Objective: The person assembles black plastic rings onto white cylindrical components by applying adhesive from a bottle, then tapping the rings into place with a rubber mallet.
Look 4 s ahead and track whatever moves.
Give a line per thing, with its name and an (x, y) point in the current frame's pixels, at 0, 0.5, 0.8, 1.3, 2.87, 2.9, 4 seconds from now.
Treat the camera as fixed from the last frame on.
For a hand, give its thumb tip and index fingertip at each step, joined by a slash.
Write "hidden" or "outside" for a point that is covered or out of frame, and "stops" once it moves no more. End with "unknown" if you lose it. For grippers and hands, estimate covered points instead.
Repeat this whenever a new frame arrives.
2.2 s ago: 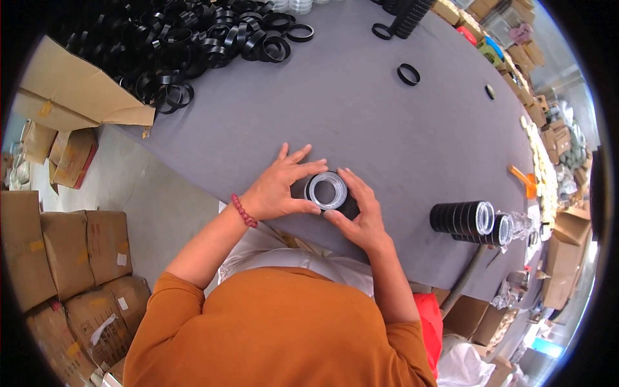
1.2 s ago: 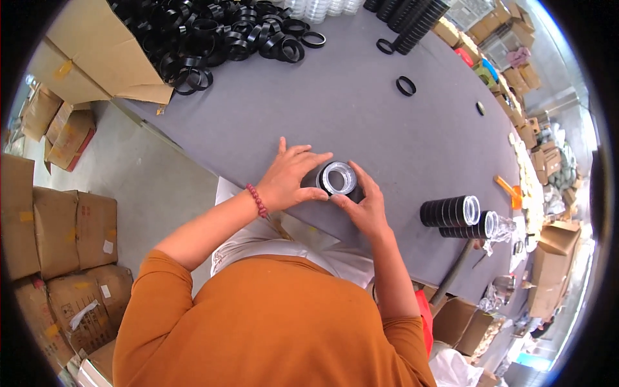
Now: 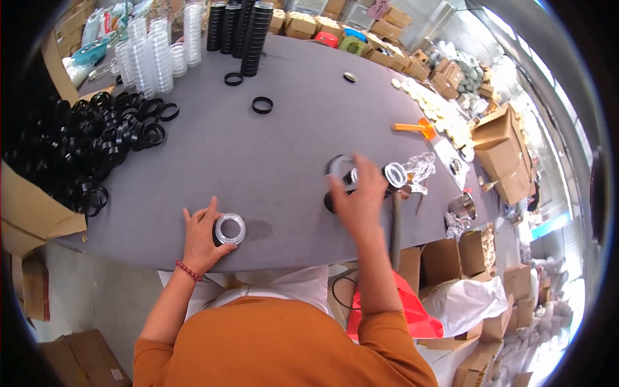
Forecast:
clear plastic ring insert: (344, 172) (361, 173) (370, 173) stops
black plastic ring: (262, 104) (262, 104) (262, 104) (216, 135) (225, 218) stops
left hand: (231, 248)/(213, 197) (233, 245)/(215, 198) (231, 245)/(214, 199) (234, 245)/(213, 202) (226, 236)/(216, 202) stops
right hand: (329, 181)/(351, 154) (339, 182)/(359, 153) (260, 130)/(288, 108) (216, 153)/(224, 125) unknown

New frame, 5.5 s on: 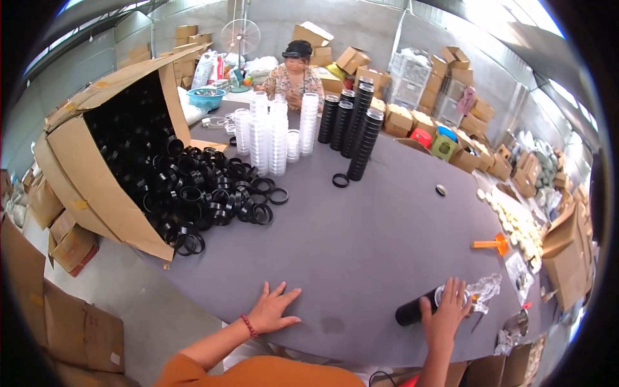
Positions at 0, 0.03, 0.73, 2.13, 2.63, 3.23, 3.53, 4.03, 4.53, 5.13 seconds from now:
black plastic ring: (340, 180) (340, 180) (340, 180) (340, 180) (340, 180) (311, 242) (326, 281) (305, 299) stops
short stack of clear plastic rings: (292, 146) (292, 146) (298, 146) (281, 252) (279, 265) (293, 288) (300, 308) stops
left hand: (298, 320)/(297, 290) (299, 318)/(298, 288) (313, 303)/(320, 282) (296, 264)/(263, 227) (296, 280)/(277, 247) (306, 305)/(295, 271) (310, 328)/(303, 288) (289, 329)/(289, 274) (296, 319)/(294, 281) unknown
right hand: (428, 301)/(448, 279) (425, 299)/(446, 277) (291, 160)/(303, 139) (284, 273)/(294, 239) (332, 185)/(357, 178) (305, 258)/(319, 225) (319, 301)/(339, 263) (296, 321)/(317, 280) (295, 322)/(313, 283) (294, 322)/(312, 285)

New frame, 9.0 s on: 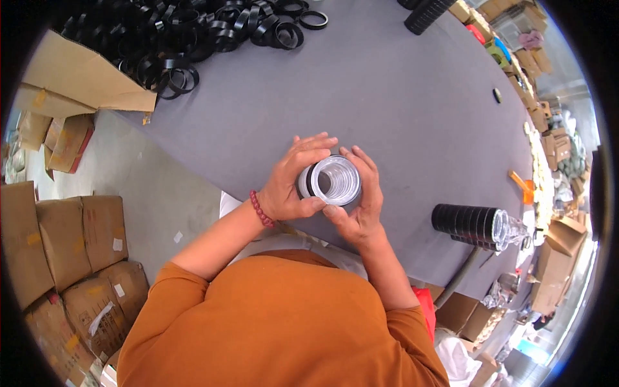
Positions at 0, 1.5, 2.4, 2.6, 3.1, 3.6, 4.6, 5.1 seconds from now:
black plastic ring: (332, 181) (497, 231) hidden hidden hidden hidden hidden hidden
short stack of clear plastic rings: (328, 182) (307, 164) (267, 121) stops
stack of black rings with clear inserts: (467, 222) (467, 222) (467, 222) (471, 213) (448, 201) (468, 211) (463, 208) (463, 208)
orange-headed rubber mallet: (471, 262) (471, 262) (500, 285) (510, 314) (492, 261) (543, 259) (557, 267) (516, 252)
left hand: (324, 203)/(326, 152) (294, 181)/(284, 121) (428, 232)/(452, 182) (441, 231)/(460, 191) (418, 223)/(436, 180) (456, 230)/(472, 187) (452, 228)/(467, 188) unknown
right hand: (324, 204)/(350, 155) (489, 231)/(514, 222) (483, 285)/(488, 279) (490, 320)/(501, 307) (470, 288)/(500, 257) (506, 285)/(540, 253) (518, 289)/(553, 260) (505, 273)/(525, 240)

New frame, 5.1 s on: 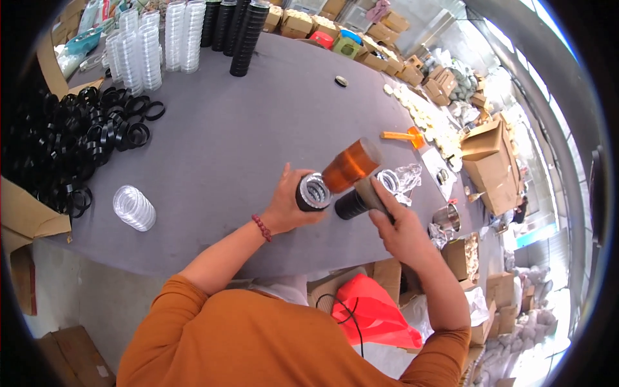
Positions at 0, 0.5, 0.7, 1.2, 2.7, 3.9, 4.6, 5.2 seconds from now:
stack of black rings with clear inserts: (309, 191) (310, 192) (313, 192) (305, 198) (309, 205) stops
orange-headed rubber mallet: (367, 191) (377, 236) (357, 254) hidden (352, 249) (373, 178) (395, 165) (361, 223)
right hand: (384, 212)/(383, 175) (370, 263)/(379, 232) (366, 270)/(363, 251) (305, 225)/(340, 176) (272, 228)/(323, 204) (377, 202)/(378, 179) (394, 176)/(393, 169) (360, 240)/(366, 224)

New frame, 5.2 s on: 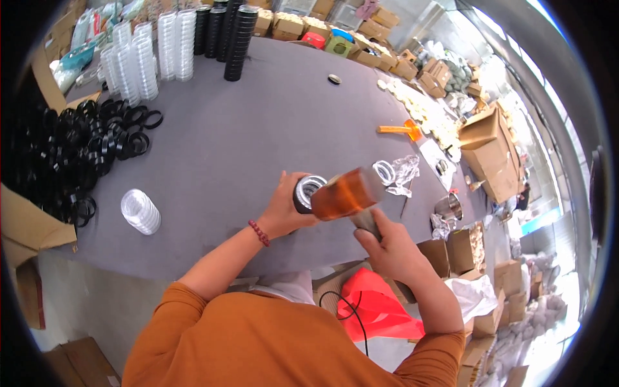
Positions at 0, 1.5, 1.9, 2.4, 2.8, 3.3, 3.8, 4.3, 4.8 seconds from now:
stack of black rings with clear inserts: (309, 194) (297, 116) stops
stack of black rings with clear inserts: (377, 177) (377, 177) (368, 184) (319, 200) (303, 206) (306, 201) stops
orange-headed rubber mallet: (361, 215) (370, 239) (409, 232) (376, 204) (368, 210) (417, 177) (370, 203) (354, 184) (385, 199)
left hand: (320, 218)/(311, 178) (317, 204)/(306, 161) (343, 214)/(344, 177) (299, 229)/(297, 195) (307, 232)/(293, 174) (321, 227)/(315, 183) (321, 225)/(314, 183) stops
right hand: (361, 231)/(366, 215) (371, 250)/(379, 233) (406, 238)/(408, 228) (377, 217)/(378, 193) (369, 227)/(372, 200) (374, 206)/(382, 181) (375, 222)/(380, 200) (365, 187)/(378, 181) (373, 213)/(384, 205)

